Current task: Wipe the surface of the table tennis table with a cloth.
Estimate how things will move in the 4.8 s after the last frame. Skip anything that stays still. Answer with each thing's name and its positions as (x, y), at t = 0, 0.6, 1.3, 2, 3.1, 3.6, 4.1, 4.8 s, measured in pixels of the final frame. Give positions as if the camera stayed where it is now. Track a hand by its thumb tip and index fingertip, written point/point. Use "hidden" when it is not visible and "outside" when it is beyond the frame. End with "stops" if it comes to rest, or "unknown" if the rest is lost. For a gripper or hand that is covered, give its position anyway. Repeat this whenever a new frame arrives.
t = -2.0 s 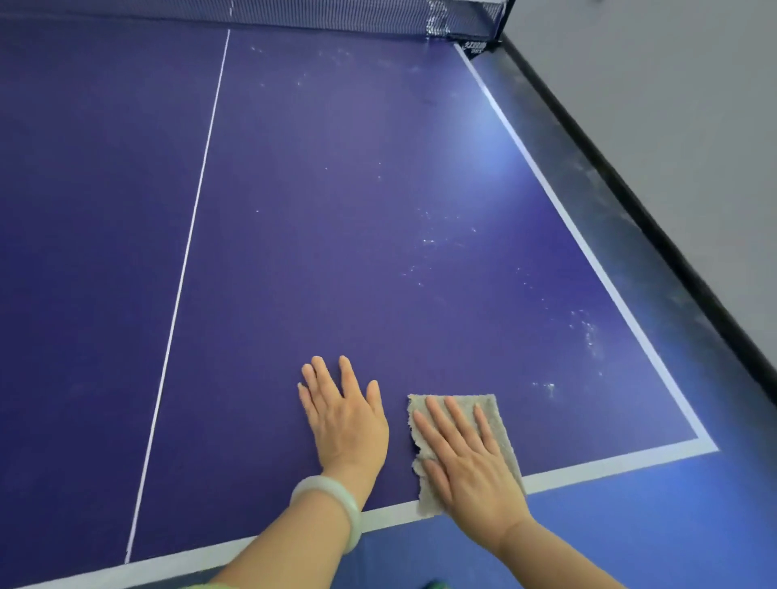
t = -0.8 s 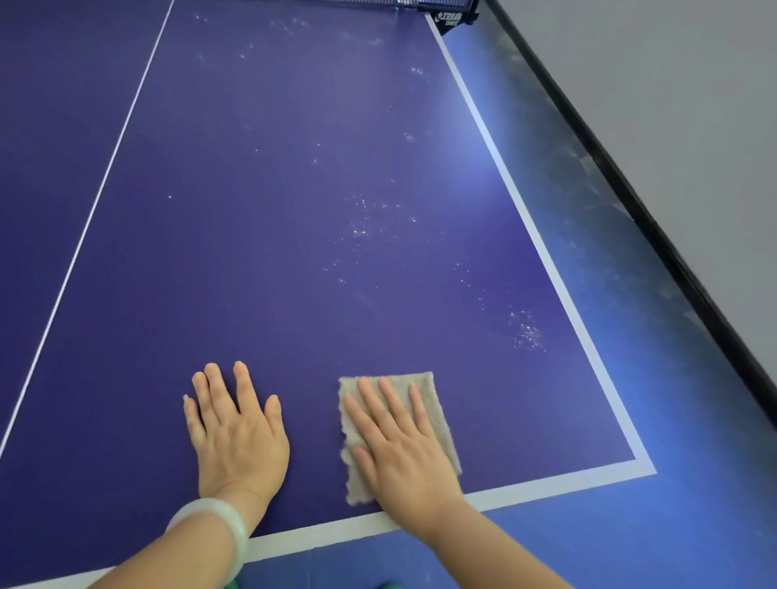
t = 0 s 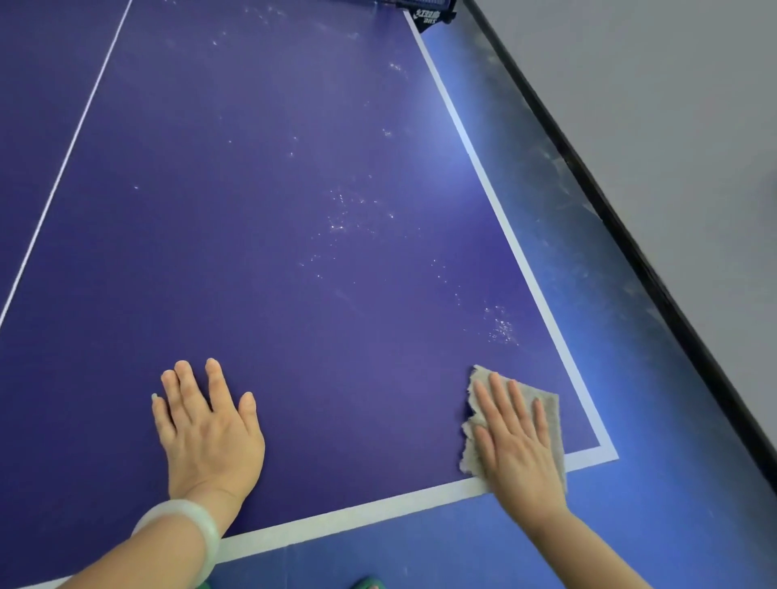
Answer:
gray cleaning cloth: (514, 431) (461, 307) (388, 331) (373, 352) (362, 310) (341, 282) (211, 251) (83, 214)
left hand: (243, 401)/(203, 370) (242, 402)/(202, 370) (242, 402)/(202, 370) (242, 399)/(203, 367) (122, 345)/(103, 320) (109, 329)/(89, 308) stops
right hand: (486, 425)/(484, 384) (434, 295)/(452, 265) (360, 335)/(355, 296) (343, 354)/(338, 316) (338, 298)/(354, 267) (320, 279)/(323, 244) (181, 258)/(177, 224) (40, 224)/(34, 194)

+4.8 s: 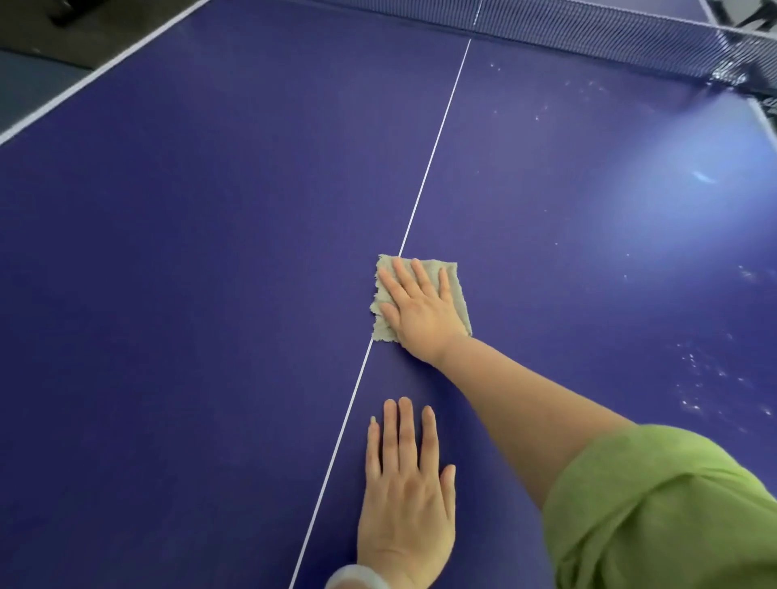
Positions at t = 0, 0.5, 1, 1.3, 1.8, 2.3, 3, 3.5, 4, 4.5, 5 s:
gray cleaning cloth: (420, 300) (566, 442) outside outside outside outside outside outside outside outside (766, 535)
left hand: (443, 469)/(416, 420) (444, 467)/(416, 416) (445, 462)/(419, 415) outside/(663, 560) outside outside outside outside outside outside outside
right hand: (387, 302)/(386, 267) (536, 424)/(550, 380) (686, 573)/(712, 521) outside outside outside outside outside outside outside outside/(723, 565)

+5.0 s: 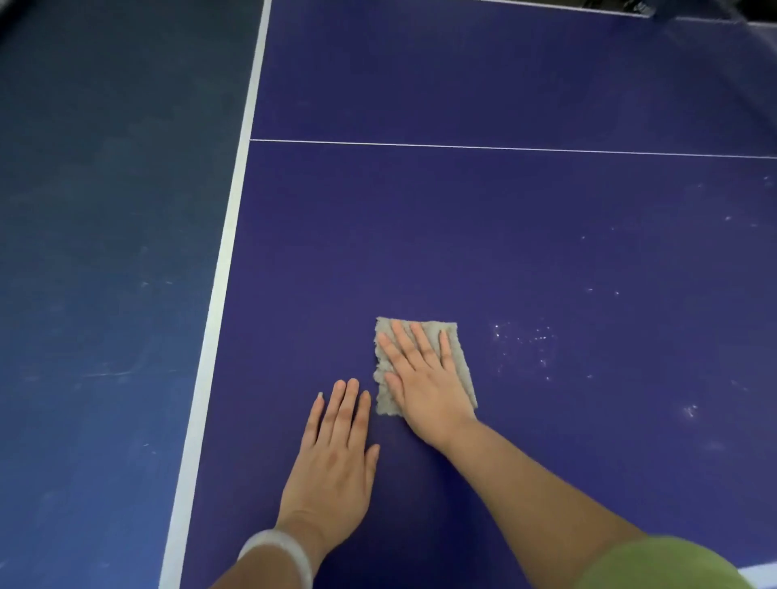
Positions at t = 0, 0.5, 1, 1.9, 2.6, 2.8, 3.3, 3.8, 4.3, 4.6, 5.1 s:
gray cleaning cloth: (422, 367) (504, 405) (641, 446) (674, 499) (658, 490) (659, 437) (626, 413) (765, 418) (727, 400) (658, 455) (731, 536)
left hand: (371, 445)/(357, 398) (370, 445)/(356, 400) (393, 430)/(369, 407) (548, 425)/(511, 384) stops
right hand: (395, 371)/(391, 332) (476, 387)/(500, 352) (614, 423)/(635, 391) (647, 479)/(651, 442) (633, 487)/(624, 444) (631, 435)/(619, 393) (598, 408)/(597, 367) (738, 391)/(757, 375) (700, 385)/(707, 353) (623, 437)/(633, 406) (695, 520)/(682, 480)

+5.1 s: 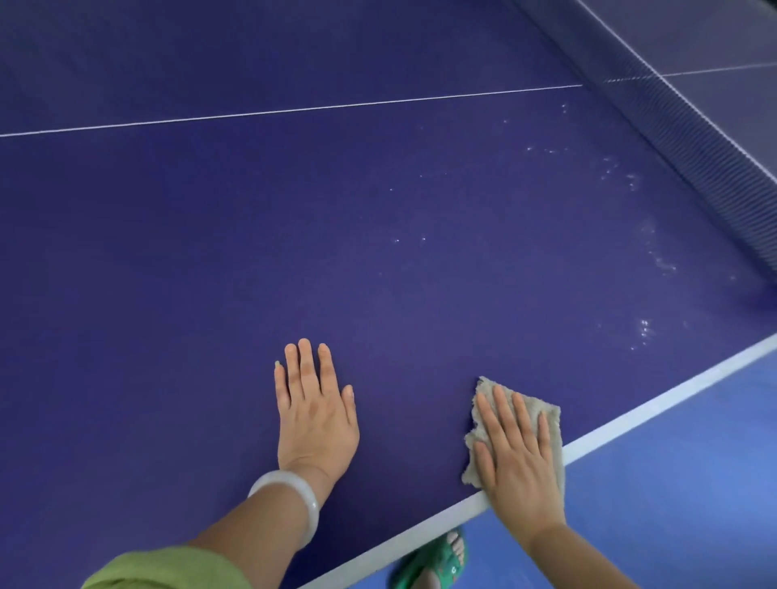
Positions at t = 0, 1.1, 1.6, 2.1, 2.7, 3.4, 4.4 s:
gray cleaning cloth: (516, 440) (664, 356) (689, 321) (630, 316) (582, 354) (612, 363) (742, 333)
left hand: (343, 386)/(316, 355) (502, 344)/(460, 323) (505, 344)/(462, 322) (505, 344)/(461, 323) (499, 343)/(462, 321) (504, 342)/(462, 320) (660, 308)/(639, 276)
right hand: (485, 435)/(485, 401) (635, 340)/(654, 314) (661, 300)/(671, 282) (602, 311)/(611, 280) (555, 360)/(547, 322) (589, 367)/(577, 333) (719, 325)/(722, 299)

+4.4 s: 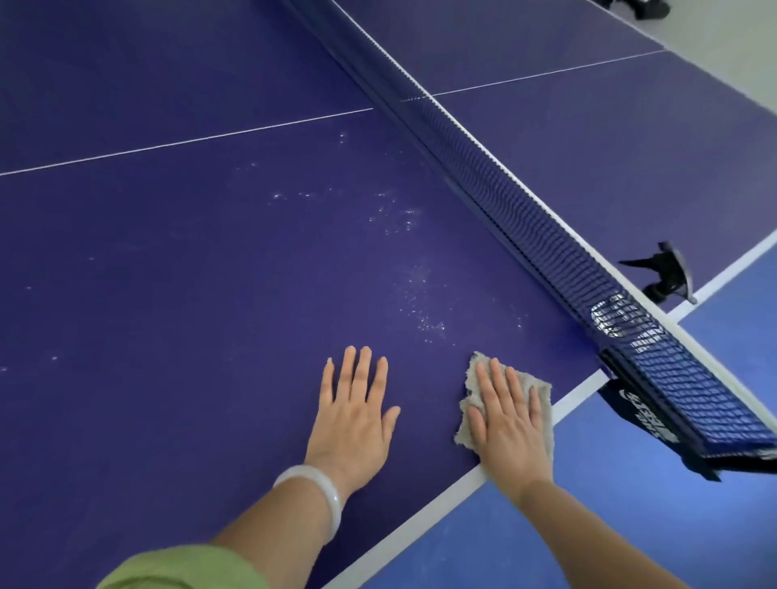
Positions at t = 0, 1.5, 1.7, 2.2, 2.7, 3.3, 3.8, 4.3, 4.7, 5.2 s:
gray cleaning cloth: (506, 412) (496, 265) (466, 278) (412, 224) (386, 212) (413, 255) (463, 303) (476, 342) (448, 318) (397, 317)
left hand: (391, 401)/(375, 355) (362, 351)/(322, 333) (358, 350)/(320, 337) (356, 353)/(321, 336) (356, 353)/(323, 337) (356, 351)/(321, 336) (357, 350)/(322, 335) (358, 350)/(324, 329) (248, 422)/(204, 404) (221, 439)/(174, 426)
right hand: (479, 404)/(488, 365) (475, 258)/(484, 233) (444, 283)/(437, 252) (392, 223)/(388, 198) (365, 208)/(369, 186) (388, 258)/(379, 229) (438, 298)/(442, 269) (445, 335)/(461, 301) (417, 315)/(429, 283) (369, 325)/(366, 288)

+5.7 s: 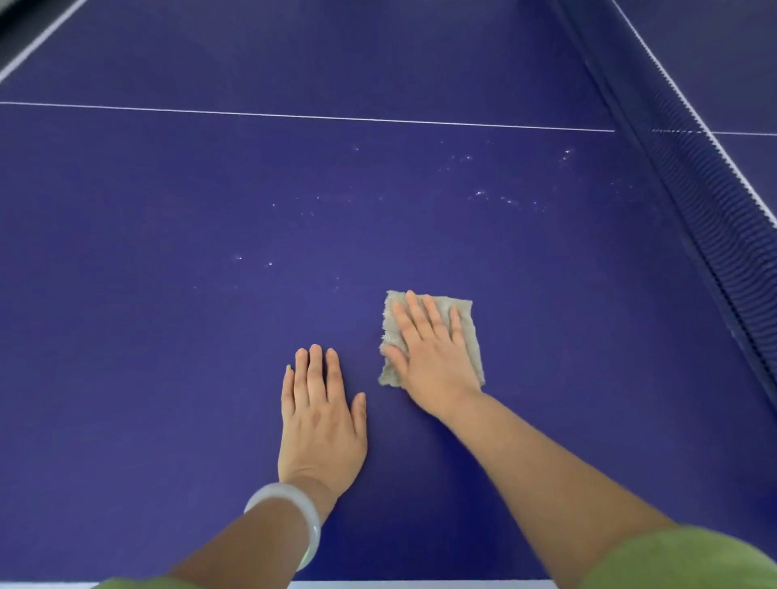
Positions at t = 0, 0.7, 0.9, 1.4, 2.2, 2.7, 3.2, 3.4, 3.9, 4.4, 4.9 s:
gray cleaning cloth: (431, 341) (631, 459) (517, 460) (651, 511) (763, 469) (733, 388) (706, 330) (674, 282) (674, 258) (608, 205) (581, 189)
left hand: (356, 391)/(325, 357) (353, 392)/(325, 357) (353, 392)/(324, 357) (352, 396)/(323, 358) (500, 320)/(471, 289) (502, 318)/(470, 290) (503, 319)/(468, 297) (507, 309)/(466, 302) (520, 231)/(481, 213) (519, 232)/(478, 225) (518, 226)/(477, 227)
right hand: (390, 343)/(400, 299) (594, 428)/(624, 399) (484, 434)/(514, 401) (619, 474)/(650, 442) (720, 435)/(753, 410) (699, 361)/(728, 339) (670, 312)/(689, 289) (649, 270)/(655, 245) (648, 247)/(656, 221) (581, 202)/(582, 175) (559, 186)/(550, 168)

